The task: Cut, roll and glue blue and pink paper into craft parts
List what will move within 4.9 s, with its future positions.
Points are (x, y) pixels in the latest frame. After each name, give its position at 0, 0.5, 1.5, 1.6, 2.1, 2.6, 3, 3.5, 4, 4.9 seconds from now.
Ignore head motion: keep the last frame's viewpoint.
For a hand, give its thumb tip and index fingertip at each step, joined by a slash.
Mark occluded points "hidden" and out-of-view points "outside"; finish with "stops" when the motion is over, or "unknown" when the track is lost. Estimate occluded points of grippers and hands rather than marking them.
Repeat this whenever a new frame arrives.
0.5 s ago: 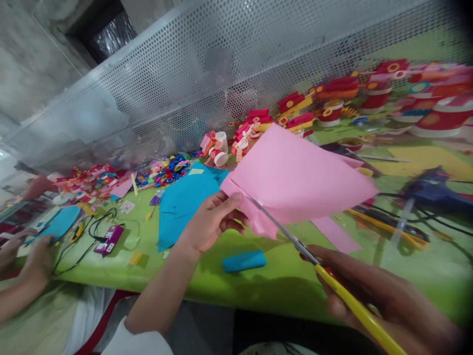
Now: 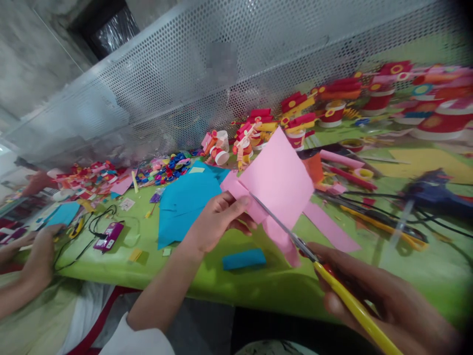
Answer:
scissors with yellow and red handles: (312, 259) (308, 257) (303, 251) (303, 251) (300, 247) (281, 226) (270, 215) (283, 229) (277, 227) (277, 253)
large pink paper sheet: (277, 183) (265, 186) (269, 184) (270, 184) (271, 185) (269, 183) (268, 182) (255, 193) stops
small pink paper roll: (236, 190) (236, 189) (234, 189) (234, 190) (234, 189) (227, 189) (213, 188) (207, 188) (239, 204) (255, 216)
left hand: (251, 197)/(251, 206) (252, 198)/(252, 208) (260, 206)/(257, 215) (260, 206)/(258, 216) (258, 205)/(255, 213) (231, 188)/(230, 193) (211, 186)/(212, 189) (209, 186)/(209, 189) (241, 200)/(245, 199) (260, 223)/(259, 210)
right hand: (317, 296)/(305, 250) (308, 281)/(299, 246) (300, 276)/(290, 242) (299, 275)/(290, 243) (296, 269)/(286, 240) unknown

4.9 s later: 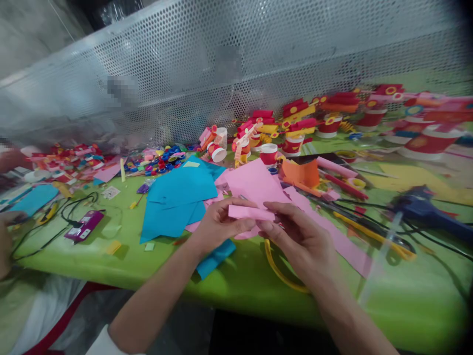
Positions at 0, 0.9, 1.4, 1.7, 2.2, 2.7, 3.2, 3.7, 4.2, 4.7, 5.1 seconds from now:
small pink paper roll: (251, 213) (258, 217) (260, 219) (261, 220) (262, 220) (258, 217) (258, 213) (253, 210) (248, 214) stops
left hand: (257, 220)/(255, 207) (259, 222)/(257, 209) (259, 223)/(260, 214) (261, 224)/(261, 215) (259, 219)/(261, 211) (266, 229)/(265, 209) (256, 213)/(257, 208) (249, 203)/(249, 206) (252, 208)/(249, 198) (248, 202)/(246, 203) (260, 219)/(245, 197)
right hand: (261, 221)/(263, 208) (261, 224)/(264, 211) (263, 223)/(267, 213) (265, 222)/(268, 215) (271, 219)/(272, 213) (273, 216)/(273, 210) (264, 221)/(267, 209) (280, 211)/(278, 208) (269, 217)/(267, 221) (257, 227)/(260, 210) (258, 221)/(258, 212)

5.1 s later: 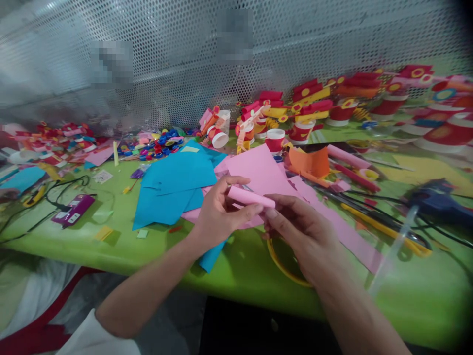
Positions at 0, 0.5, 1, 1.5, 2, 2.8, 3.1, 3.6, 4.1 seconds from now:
left hand: (266, 207)/(249, 183) (265, 200)/(267, 203) (272, 212)/(262, 201) (263, 212)/(260, 204) (268, 208)/(258, 207) (259, 198)/(260, 196) (261, 196)/(259, 195) (258, 195)/(258, 192) (256, 193)/(252, 192)
right hand: (264, 210)/(263, 200) (262, 212)/(264, 201) (269, 209)/(267, 210) (265, 212)/(262, 215) (266, 210)/(265, 212) (264, 211)/(270, 202) (266, 211)/(273, 203) (266, 209)/(280, 196) (353, 246)/(351, 235)

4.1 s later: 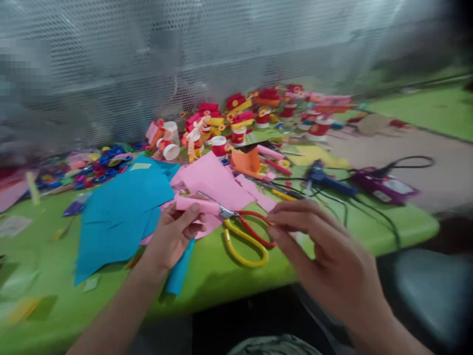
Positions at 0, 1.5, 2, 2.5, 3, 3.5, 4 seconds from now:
small pink paper roll: (197, 206) (204, 205) (212, 205) (208, 208) stops
dark blue hot glue gun: (325, 180) hidden (310, 209) (297, 212) (291, 214) (285, 219) (287, 224)
left hand: (205, 203)/(204, 200) (208, 208)/(209, 197) (211, 208)/(213, 196) (211, 209)/(215, 198) (213, 212)/(218, 199) (213, 212)/(217, 196) (214, 212)/(218, 199)

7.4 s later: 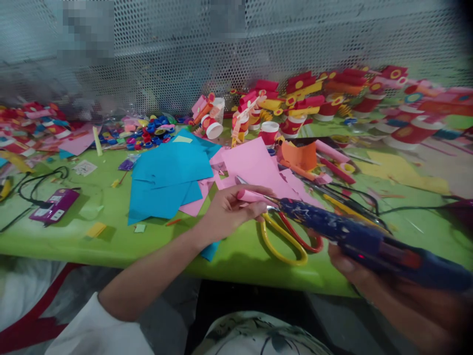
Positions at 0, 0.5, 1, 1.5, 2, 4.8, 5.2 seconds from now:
small pink paper roll: (253, 197) (248, 200) (250, 202) (251, 202) (251, 203) (260, 196) (265, 200)
dark blue hot glue gun: hidden hidden hidden (348, 242) (346, 243) (425, 191) (425, 191)
left hand: (274, 205)/(275, 195) (276, 211)/(278, 200) (274, 211)/(278, 200) (270, 210)/(276, 199) (265, 209)/(276, 199) (266, 201)/(269, 190) (269, 204)/(268, 194)

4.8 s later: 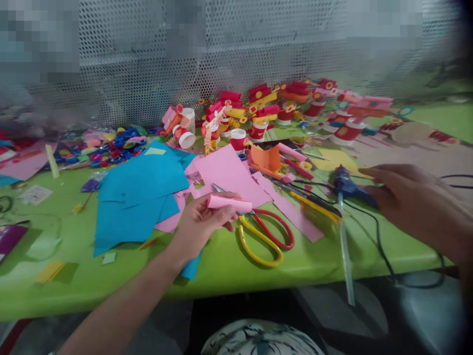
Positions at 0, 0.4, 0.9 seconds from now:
small pink paper roll: (230, 204) (234, 207) (237, 211)
left hand: (235, 209)/(238, 197) (237, 212)/(237, 201) (239, 218)/(232, 207)
right hand: (358, 186)/(350, 175) (241, 228)/(241, 201) (242, 223)/(240, 210)

